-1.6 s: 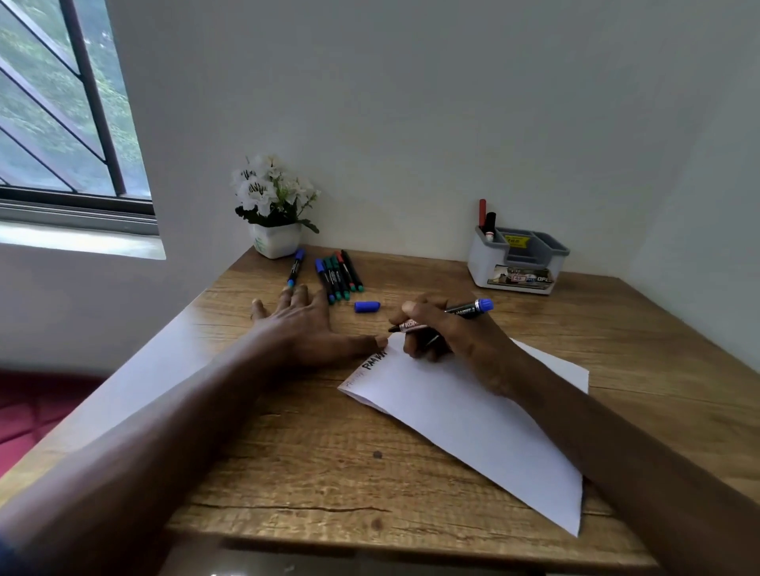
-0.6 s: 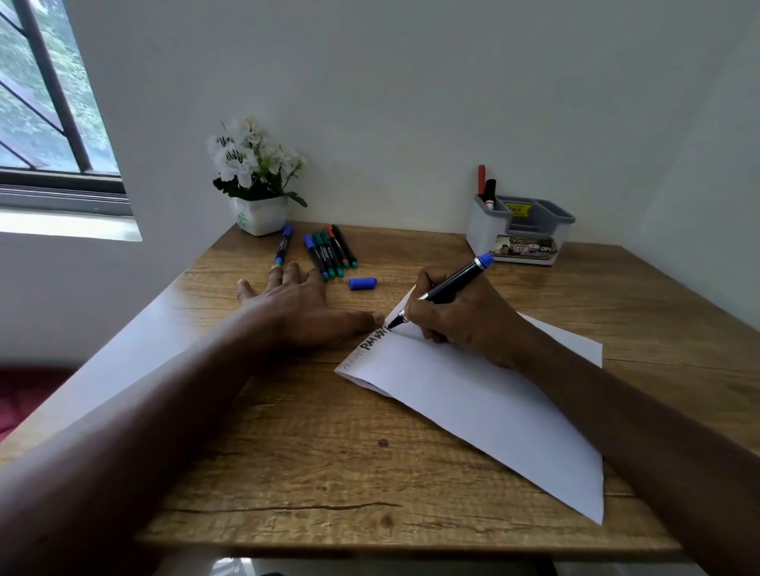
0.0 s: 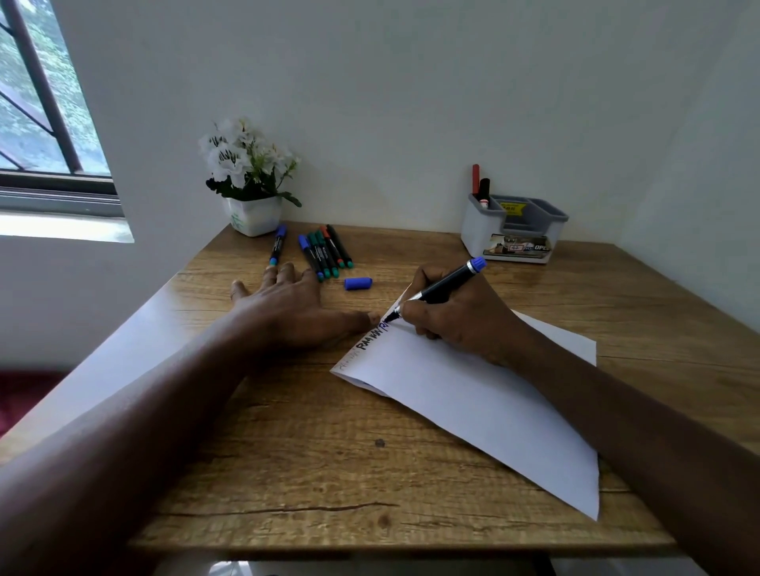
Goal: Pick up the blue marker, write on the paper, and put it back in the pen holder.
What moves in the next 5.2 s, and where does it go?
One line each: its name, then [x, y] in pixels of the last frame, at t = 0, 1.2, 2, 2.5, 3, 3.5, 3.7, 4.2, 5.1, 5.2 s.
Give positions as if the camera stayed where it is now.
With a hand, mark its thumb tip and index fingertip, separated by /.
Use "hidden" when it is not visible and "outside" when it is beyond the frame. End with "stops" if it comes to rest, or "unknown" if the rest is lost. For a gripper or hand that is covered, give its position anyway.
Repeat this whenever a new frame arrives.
blue marker: [436, 290] [442, 284] [442, 282] [473, 260] [467, 253] [460, 254] [452, 256] [462, 248] [470, 230] [482, 211]
blue marker cap: [357, 283] [357, 283] [357, 283] [357, 283] [353, 279] [379, 263] [384, 266] [392, 254] [410, 228] [438, 201]
left hand: [370, 316]/[314, 269] [372, 319]/[316, 270] [373, 317]/[314, 269] [370, 273]/[331, 223] [371, 274]/[366, 265] [386, 273]/[389, 256] [395, 272]/[397, 260] [394, 264]/[397, 261] [391, 224]/[400, 220] [393, 238]/[396, 227]
right hand: [401, 308]/[412, 309] [404, 296]/[418, 303] [405, 295]/[418, 302] [433, 261]/[425, 260] [431, 245]/[420, 255] [438, 251]/[418, 258] [426, 255]/[411, 265] [429, 247]/[419, 251] [453, 228]/[426, 229] [488, 203]/[450, 202]

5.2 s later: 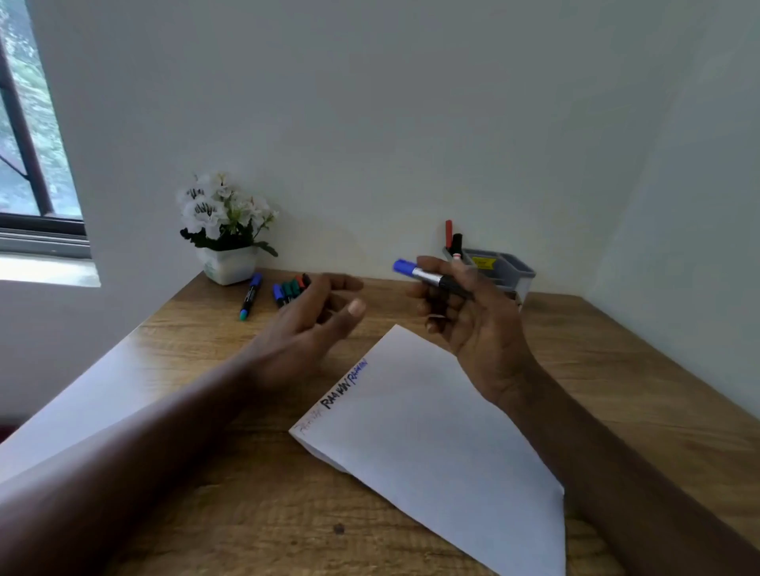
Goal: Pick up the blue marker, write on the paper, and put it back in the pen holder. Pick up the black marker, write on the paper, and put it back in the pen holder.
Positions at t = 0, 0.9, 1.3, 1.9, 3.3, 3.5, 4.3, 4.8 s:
blue marker: [444, 283] [465, 242] [459, 252] stops
blue marker cap: [405, 267] [467, 223] [458, 239] stops
black marker with teal end: [313, 297] [313, 297] [313, 297] [313, 297] [408, 296] [401, 295] [397, 319] [427, 310]
black marker cap: [306, 282] [306, 282] [306, 282] [306, 282] [359, 312] [350, 318] [347, 335] [331, 326]
left hand: [361, 301]/[366, 286] [367, 360]/[371, 325] [367, 358]/[371, 325] [364, 358]/[369, 329] [360, 323]/[367, 281] [358, 323]/[367, 314] [344, 330]/[365, 333] [331, 326]/[336, 313]
right hand: [454, 268]/[419, 265] [456, 243]/[466, 210] [457, 240]/[465, 209] [317, 288]/[318, 280] [438, 286]/[369, 299] [404, 296]/[360, 303] [390, 299]/[369, 323] [421, 292]/[399, 310]

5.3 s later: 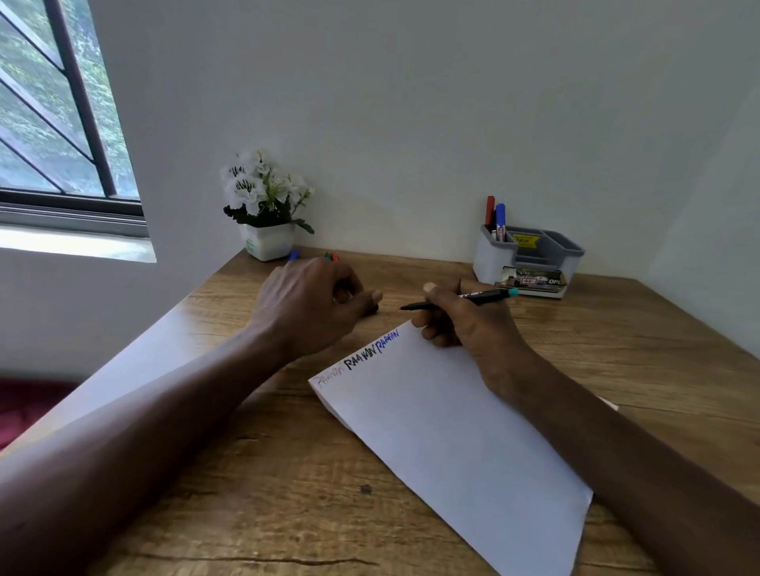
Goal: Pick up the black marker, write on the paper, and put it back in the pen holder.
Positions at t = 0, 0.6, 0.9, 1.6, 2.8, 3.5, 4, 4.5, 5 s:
black marker with teal end: [461, 299] [452, 315] [439, 299] [439, 301] [444, 296] [444, 295] [444, 292] [463, 292] [466, 289]
black marker cap: [370, 310] [362, 310] [360, 310] [361, 308] [361, 308] [358, 310] [358, 309] [361, 308] [376, 285]
left hand: [381, 290]/[358, 295] [383, 340]/[361, 338] [384, 340]/[363, 337] [384, 340]/[364, 338] [382, 339]/[364, 339] [381, 340]/[362, 339] [381, 339]/[363, 339] [375, 311]/[367, 288] [372, 289]/[369, 290]
right hand: [426, 284]/[419, 299] [411, 323]/[409, 321] [405, 322]/[414, 330] [405, 319]/[415, 330] [411, 316]/[416, 326] [412, 313]/[418, 328] [415, 315]/[420, 326] [435, 273]/[411, 290] [431, 287]/[417, 284]

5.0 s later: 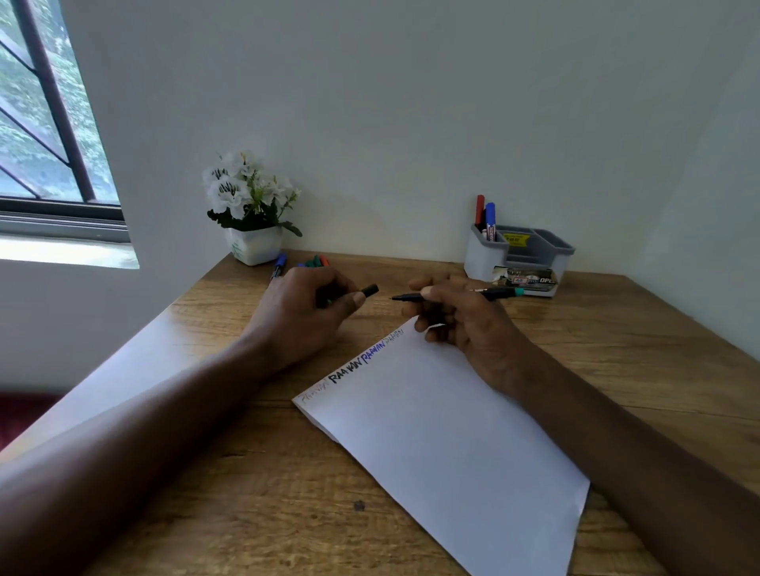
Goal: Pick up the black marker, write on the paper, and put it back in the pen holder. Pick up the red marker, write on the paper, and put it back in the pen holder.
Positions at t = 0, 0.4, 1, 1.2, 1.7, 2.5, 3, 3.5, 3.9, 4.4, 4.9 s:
black marker with teal end: [458, 295] [460, 293] [453, 294] [443, 299] [440, 287] [577, 221] [551, 205] [544, 223] stops
black marker cap: [366, 292] [378, 298] [379, 296] [386, 305] [392, 297] [580, 182] [558, 177] [547, 206] [546, 210] stops
red marker with teal end: [327, 278] [327, 278] [327, 278] [327, 278] [327, 278] [327, 278] [327, 278] [327, 278] [327, 278] [327, 278] [345, 278]
left hand: [362, 295]/[360, 296] [369, 302]/[380, 289] [368, 295]/[374, 298] [380, 311]/[387, 303] [381, 301]/[383, 306] [399, 349]/[415, 323] [397, 346]/[411, 323] [396, 346]/[411, 321] [394, 341]/[403, 323] [393, 351]/[400, 324] [398, 346]/[408, 323]
right hand: [423, 291]/[409, 289] [426, 290]/[417, 288] [422, 291]/[410, 291] [404, 298]/[403, 303] [401, 280]/[395, 294] [562, 208]/[598, 176] [538, 212]/[563, 161] [541, 219]/[547, 202] [518, 210]/[508, 196] [347, 264]/[346, 262] [335, 275]/[341, 255]

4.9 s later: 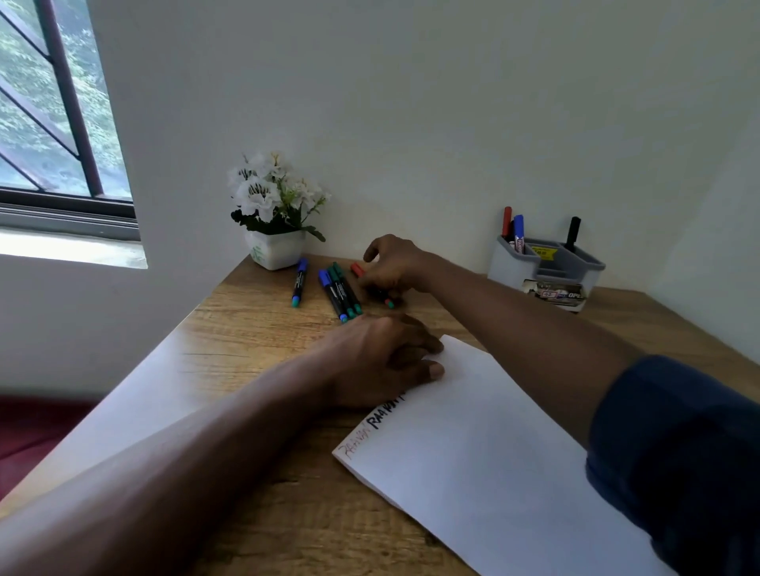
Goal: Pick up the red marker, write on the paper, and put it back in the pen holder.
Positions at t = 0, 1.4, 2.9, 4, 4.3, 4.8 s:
red marker with teal end: [374, 286] [516, 331] [517, 333] [496, 324] [491, 325] [498, 322]
red marker cap: [357, 271] hidden hidden [380, 333] stops
left hand: [442, 360]/[447, 336] [444, 327]/[449, 343] [424, 326]/[379, 276] [421, 367]/[360, 301] stops
right hand: [362, 282]/[366, 261] [452, 301]/[425, 339] [471, 310]/[442, 323] [447, 344]/[455, 351] stops

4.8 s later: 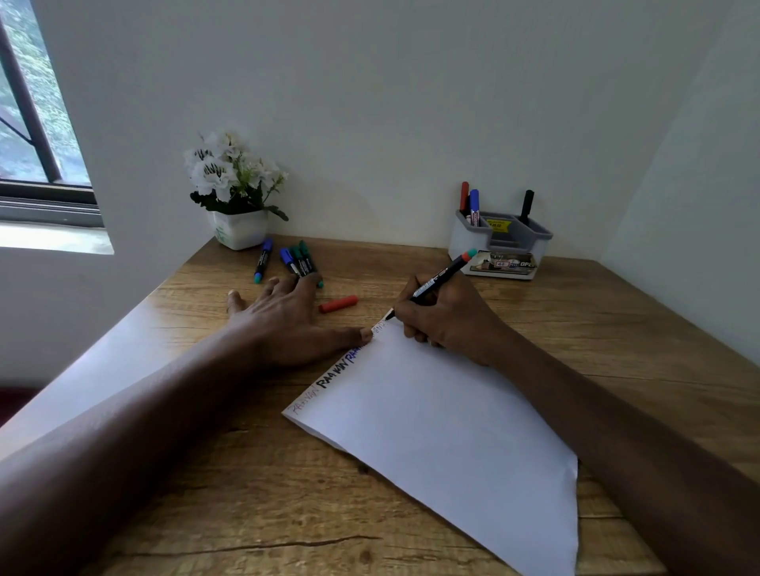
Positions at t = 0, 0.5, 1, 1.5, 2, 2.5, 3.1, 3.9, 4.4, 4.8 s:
red marker with teal end: [432, 284] [430, 283] [437, 279] [436, 279] [437, 278] [437, 276] [454, 271] [441, 280] [432, 283] [417, 284]
red marker cap: [337, 304] [337, 304] [337, 304] [337, 304] [337, 304] [337, 304] [337, 304] [354, 290] [352, 289] [367, 297]
left hand: [368, 332]/[321, 276] [366, 332]/[322, 277] [367, 331]/[319, 276] [367, 329]/[319, 277] [365, 329]/[320, 276] [365, 328]/[319, 276] [357, 298]/[333, 252] [355, 297]/[353, 283] [350, 297]/[353, 281] [367, 303]/[370, 289]
right hand: [398, 306]/[406, 314] [397, 304]/[406, 311] [400, 301]/[413, 310] [400, 297]/[408, 305] [400, 300]/[410, 307] [401, 295]/[408, 306] [415, 281]/[415, 290] [410, 268]/[388, 277] [402, 275]/[396, 284] [387, 272]/[384, 288]

